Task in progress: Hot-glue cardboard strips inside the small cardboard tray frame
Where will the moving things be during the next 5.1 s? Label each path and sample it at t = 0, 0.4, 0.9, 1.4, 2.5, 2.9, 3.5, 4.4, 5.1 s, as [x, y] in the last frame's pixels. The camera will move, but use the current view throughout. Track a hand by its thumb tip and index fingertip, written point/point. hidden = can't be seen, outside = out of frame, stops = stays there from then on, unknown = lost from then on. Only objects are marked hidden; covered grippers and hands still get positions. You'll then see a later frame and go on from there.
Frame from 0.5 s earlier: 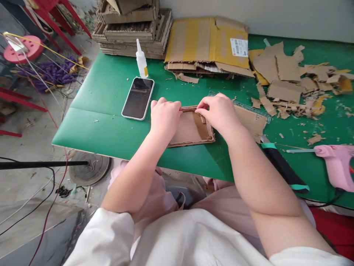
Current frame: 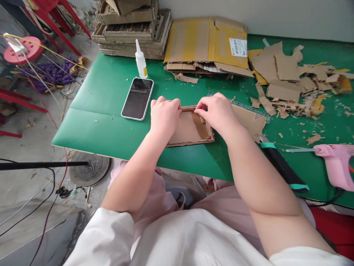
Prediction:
thin cardboard strip: [188, 109] [187, 109] [184, 109] [179, 111] [173, 111] [174, 112] [173, 112] [176, 111] [171, 111]
left hand: [179, 110]/[178, 112] [179, 110]/[179, 112] [175, 112]/[175, 113] [172, 118]/[171, 118] [159, 112]/[169, 112] [157, 116]/[169, 116] [162, 115]/[168, 118] [167, 113]/[173, 117] [145, 108]/[160, 110]
right hand: [197, 111]/[196, 112] [195, 111]/[195, 112] [192, 108]/[192, 110] [185, 110]/[185, 112] [179, 112]/[177, 115] [182, 111]/[179, 112] [181, 112]/[178, 114] [182, 108]/[179, 110] [181, 106]/[178, 111]

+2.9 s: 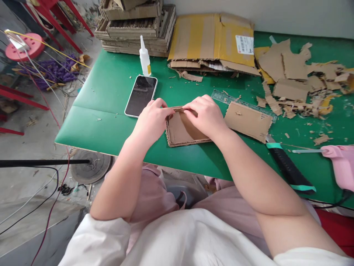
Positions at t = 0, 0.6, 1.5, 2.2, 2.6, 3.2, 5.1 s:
pink hot glue gun: [342, 160] [342, 160] [342, 160] [342, 160] [342, 160] [342, 160] outside
left hand: [161, 115]/[173, 115] [166, 114]/[172, 116] [171, 112]/[177, 115] [149, 106]/[164, 109] [170, 112]/[175, 116] [170, 111]/[176, 116] [170, 110]/[168, 115]
right hand: [186, 110]/[183, 111] [185, 111]/[182, 113] [186, 106]/[183, 109] [186, 105]/[182, 109] [185, 106]/[182, 108] [186, 107]/[182, 107] [348, 157]/[350, 160]

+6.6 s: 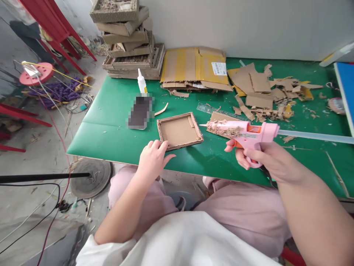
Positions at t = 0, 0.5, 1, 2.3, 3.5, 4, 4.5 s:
small cardboard tray: [179, 132] [203, 160] [207, 161] stops
pink hot glue gun: [246, 136] [254, 143] [222, 145] [222, 150] [236, 151] [219, 146] hidden
left hand: [174, 153]/[167, 145] [181, 171]/[183, 166] [183, 167]/[186, 163] [184, 166]/[188, 162] [185, 166]/[188, 162] [184, 168]/[187, 163] [184, 169]/[187, 163]
right hand: [240, 148]/[230, 151] [252, 159]/[235, 160] [224, 157]/[221, 160] [221, 164]/[211, 159] [235, 162]/[229, 163] [217, 154]/[215, 160] unknown

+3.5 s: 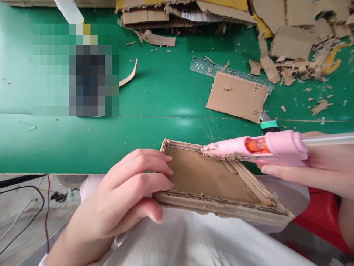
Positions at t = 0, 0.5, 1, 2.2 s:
pink hot glue gun: [261, 149] [232, 144] hidden [242, 142]
right hand: [259, 170]/[239, 160] [231, 162]/[220, 162] unknown

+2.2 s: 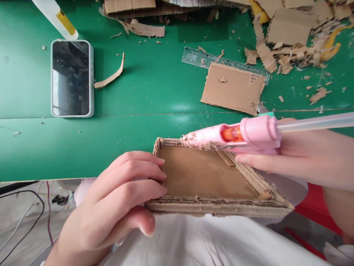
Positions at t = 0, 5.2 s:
left hand: [157, 237]/[166, 196] [163, 230]/[169, 197]

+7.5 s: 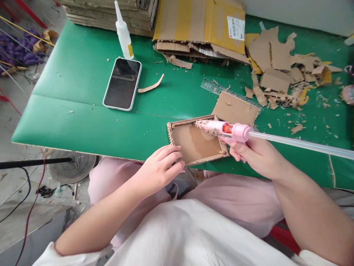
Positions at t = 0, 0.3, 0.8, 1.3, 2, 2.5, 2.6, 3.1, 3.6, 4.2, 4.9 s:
thin cardboard strip: [153, 86] [153, 86] [153, 86] [153, 86] [156, 83] [161, 83] [158, 86] [173, 92] [206, 126] [203, 126] [188, 125]
pink hot glue gun: [227, 131] [221, 133] [220, 136] [286, 119] [285, 127] stops
left hand: [185, 169]/[182, 164] [185, 169]/[183, 165] [184, 169]/[182, 164] [181, 168]/[180, 164] [146, 86]/[147, 93] [148, 88]/[156, 90] [149, 89]/[156, 90] [168, 93]/[170, 92] [179, 126]/[193, 124] [180, 129]/[196, 130] [187, 134]/[180, 143]
right hand: [228, 141]/[223, 144] [223, 143]/[218, 144] [226, 145]/[218, 145] [277, 132]/[282, 128] [314, 128]/[317, 113] [170, 75]/[163, 65] [162, 83]/[156, 76] [182, 84]/[179, 83] [222, 130]/[216, 137] [217, 135]/[211, 134] [200, 121]/[195, 129]

